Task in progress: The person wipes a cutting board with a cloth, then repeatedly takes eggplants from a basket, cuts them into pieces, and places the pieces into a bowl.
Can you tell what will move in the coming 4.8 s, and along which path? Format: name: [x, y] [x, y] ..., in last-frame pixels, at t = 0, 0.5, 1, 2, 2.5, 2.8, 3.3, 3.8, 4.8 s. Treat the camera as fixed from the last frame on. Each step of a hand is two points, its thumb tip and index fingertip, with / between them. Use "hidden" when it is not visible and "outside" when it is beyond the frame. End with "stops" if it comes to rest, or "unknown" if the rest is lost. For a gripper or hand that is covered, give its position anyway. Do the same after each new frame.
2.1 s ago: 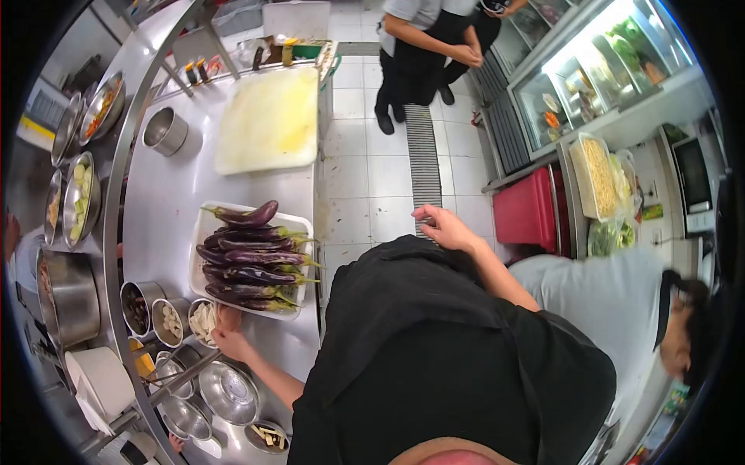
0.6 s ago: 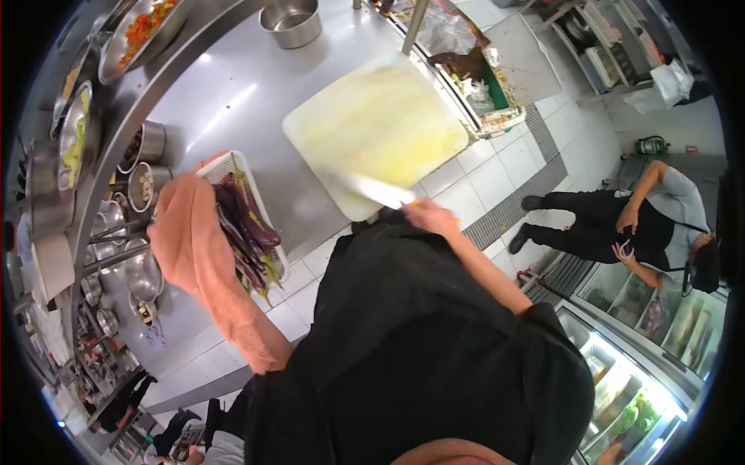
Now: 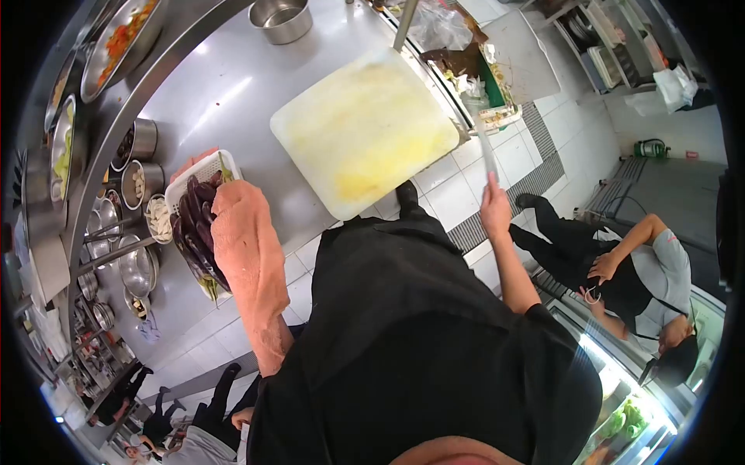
orange cloth: [248, 246] [252, 153] [446, 85] [235, 116] [222, 118] stops
kitchen knife with yellow handle: [487, 157] [552, 141] [556, 144] [467, 141] [486, 170] [461, 151] [416, 127] [419, 117] [407, 124]
round steel bowl: [282, 17] [282, 17] [282, 17] [282, 17] [283, 17] [317, 34] stops
long purple eggplant: [242, 217] [242, 217] [242, 217] [242, 217] [242, 217] [242, 217] [229, 209] [324, 184] [336, 156]
left hand: [262, 198]/[262, 196] [270, 126]/[273, 125] [497, 68]/[497, 65] [216, 77]/[219, 85] [304, 30]/[296, 14] [344, 65]/[338, 44] [256, 221]/[231, 219] [311, 209]/[306, 200] [379, 144]/[361, 138]
right hand: [486, 185]/[489, 170] [544, 168]/[549, 156] [554, 179]/[562, 168] [487, 178]/[493, 164] [508, 204]/[512, 199] [488, 177]/[489, 168] [444, 147]/[447, 139] [442, 153]/[448, 143] [439, 148]/[440, 139]

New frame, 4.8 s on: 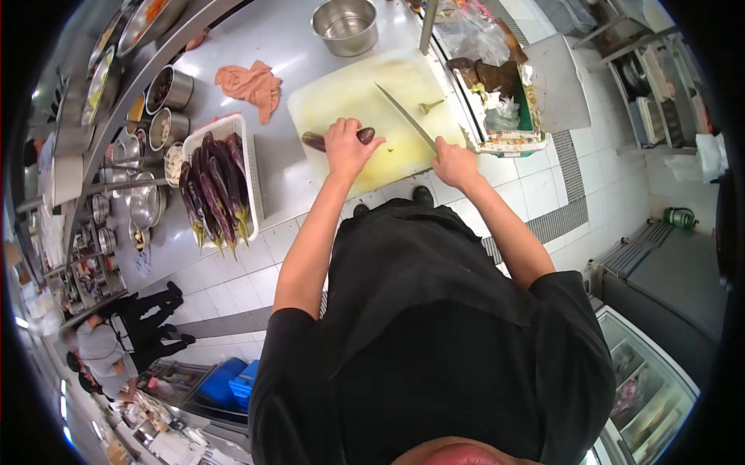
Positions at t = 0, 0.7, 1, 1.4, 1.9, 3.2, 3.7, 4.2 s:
kitchen knife with yellow handle: [413, 123] [404, 137] [393, 161] [465, 147] [447, 155] [393, 172] [398, 136] [395, 133]
long purple eggplant: [338, 141] [347, 140] [306, 137] [381, 141] hidden [387, 145] [374, 108] [355, 124]
left hand: [378, 136]/[360, 126] [384, 135]/[376, 118] [329, 131]/[314, 118] [414, 147]/[408, 122] unknown
right hand: [440, 154]/[444, 145] [437, 165]/[437, 158] [429, 186]/[428, 178] [481, 173]/[480, 168] [458, 177]/[453, 170] [389, 182]/[389, 178] [419, 158]/[418, 146] [424, 153]/[421, 139]

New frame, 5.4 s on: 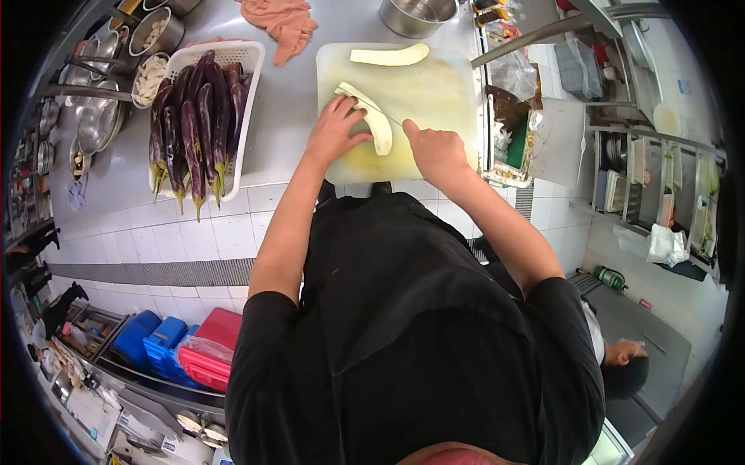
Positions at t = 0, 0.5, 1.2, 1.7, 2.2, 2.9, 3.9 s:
kitchen knife with yellow handle: [390, 117] [400, 133] [437, 220] [397, 149] [402, 132] [386, 132] [450, 146]
long purple eggplant: [370, 116] [374, 116] [382, 117] [374, 98] [371, 114] [374, 115] [402, 119]
left hand: [370, 133]/[365, 109] [373, 137]/[366, 107] [386, 120]/[381, 94] [369, 67]/[361, 42] [354, 130]/[356, 109] [363, 133]/[353, 109] [419, 142]/[404, 101]
right hand: [423, 145]/[418, 133] [434, 170]/[432, 156] [457, 250]/[460, 239] [422, 179]/[421, 168] [434, 157]/[427, 144] [417, 164]/[414, 152] [452, 182]/[459, 174]

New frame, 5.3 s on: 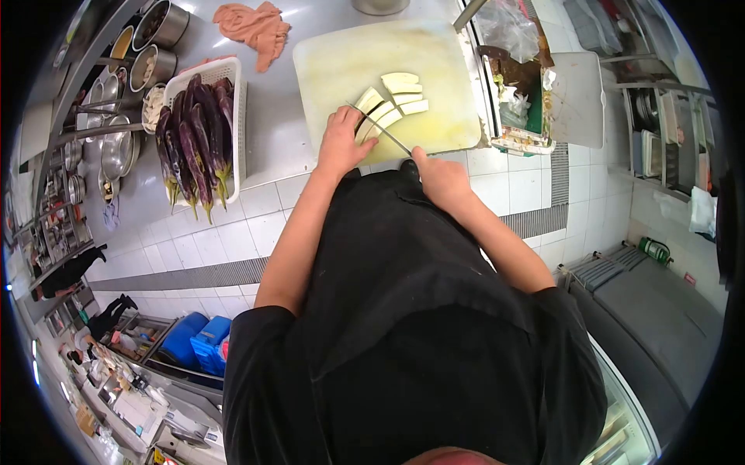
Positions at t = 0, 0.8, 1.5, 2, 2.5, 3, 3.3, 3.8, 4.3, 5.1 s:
kitchen knife with yellow handle: [393, 139] [407, 160] [457, 185] [427, 98] [488, 141] [500, 144] [492, 148] [443, 111] [443, 109] [444, 88]
long purple eggplant: [383, 107] [386, 101] outside stops
long slender purple eggplant: hidden hidden hidden hidden hidden hidden hidden [203, 126] [199, 124] [342, 112]
left hand: [373, 135]/[362, 115] [396, 120]/[380, 91] [412, 71]/[417, 45] [408, 42]/[419, 22] [436, 12]/[437, 6] [428, 15]/[430, 10] [432, 16]/[444, 8] [306, 10]/outside [215, 82]/[187, 88] [308, 120]/[294, 110]
right hand: [427, 168]/[424, 157] [412, 171]/[408, 167] [470, 206]/[466, 209] [432, 104]/[433, 109] [486, 173]/[491, 177] [493, 174]/[496, 180] [487, 180]/[492, 187] [461, 145]/[464, 133] [462, 142]/[467, 134] [453, 131]/[463, 118]

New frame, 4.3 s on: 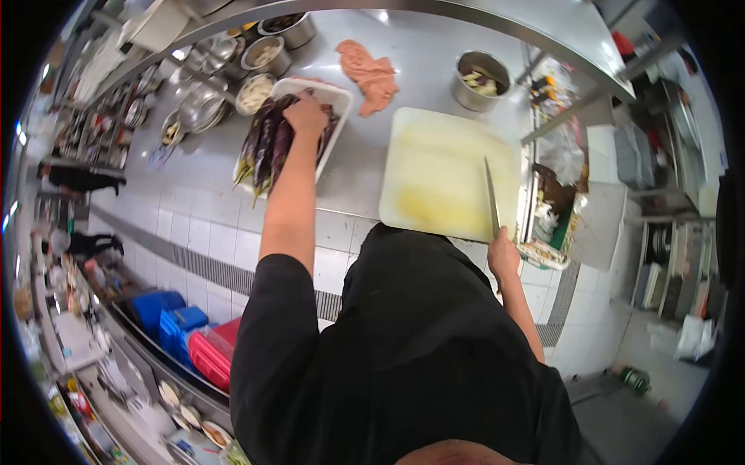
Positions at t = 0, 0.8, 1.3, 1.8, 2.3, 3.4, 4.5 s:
kitchen knife with yellow handle: [492, 207] [501, 190] [456, 162] [480, 201] [516, 208] [467, 221] [443, 220]
long slender purple eggplant: [300, 130] [422, 179] [424, 193] [429, 188] [441, 189] [453, 193] [454, 191]
left hand: [326, 104]/[301, 95] [393, 175]/[384, 161] [397, 196]/[388, 180] [454, 193]/[460, 180] [461, 205]/[468, 192] [469, 161]/[463, 137] [453, 165]/[452, 144]
right hand: [499, 237]/[504, 233] [496, 226]/[506, 218] [464, 197]/[471, 194] [493, 239]/[495, 231] [510, 236]/[514, 232] [466, 235]/[464, 226] [439, 234]/[440, 228]

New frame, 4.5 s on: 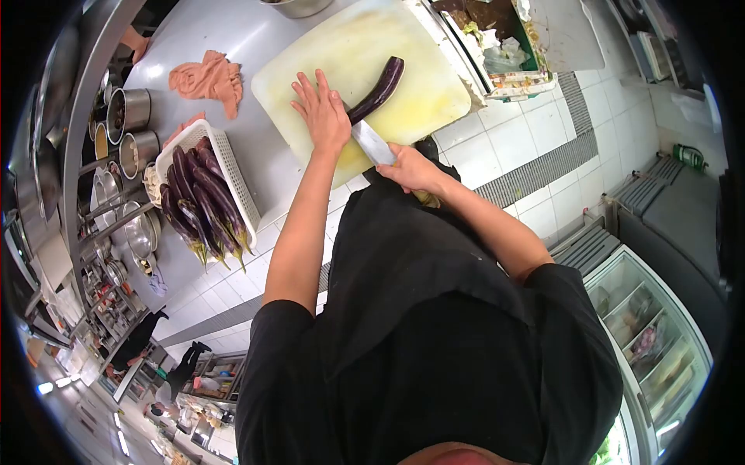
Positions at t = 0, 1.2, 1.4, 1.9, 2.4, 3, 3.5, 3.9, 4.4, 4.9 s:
kitchen knife with yellow handle: [375, 145] [414, 109] [439, 133] [349, 127] [334, 127] [356, 136] [443, 180] [364, 165] [360, 104] [325, 125]
long slender purple eggplant: [360, 110] [311, 128] [313, 126] [320, 134] [319, 131] [316, 131] [322, 129] [307, 78] [320, 127] [316, 125]
left hand: [336, 87]/[319, 67] [301, 128]/[266, 126] [323, 136]/[317, 119] [307, 147]/[292, 135] [327, 142]/[310, 132] [340, 145]/[309, 130] [335, 132]/[309, 120] [311, 85]/[313, 67] [319, 139]/[315, 124] [326, 137]/[308, 124]
right hand: [380, 166]/[380, 155] [452, 131]/[445, 114] [477, 157]/[474, 141] [390, 131]/[376, 120] [375, 129]/[361, 120] [402, 148]/[391, 138] [484, 197]/[480, 184] [399, 172]/[398, 162] [411, 120]/[401, 110] [362, 127]/[351, 121]

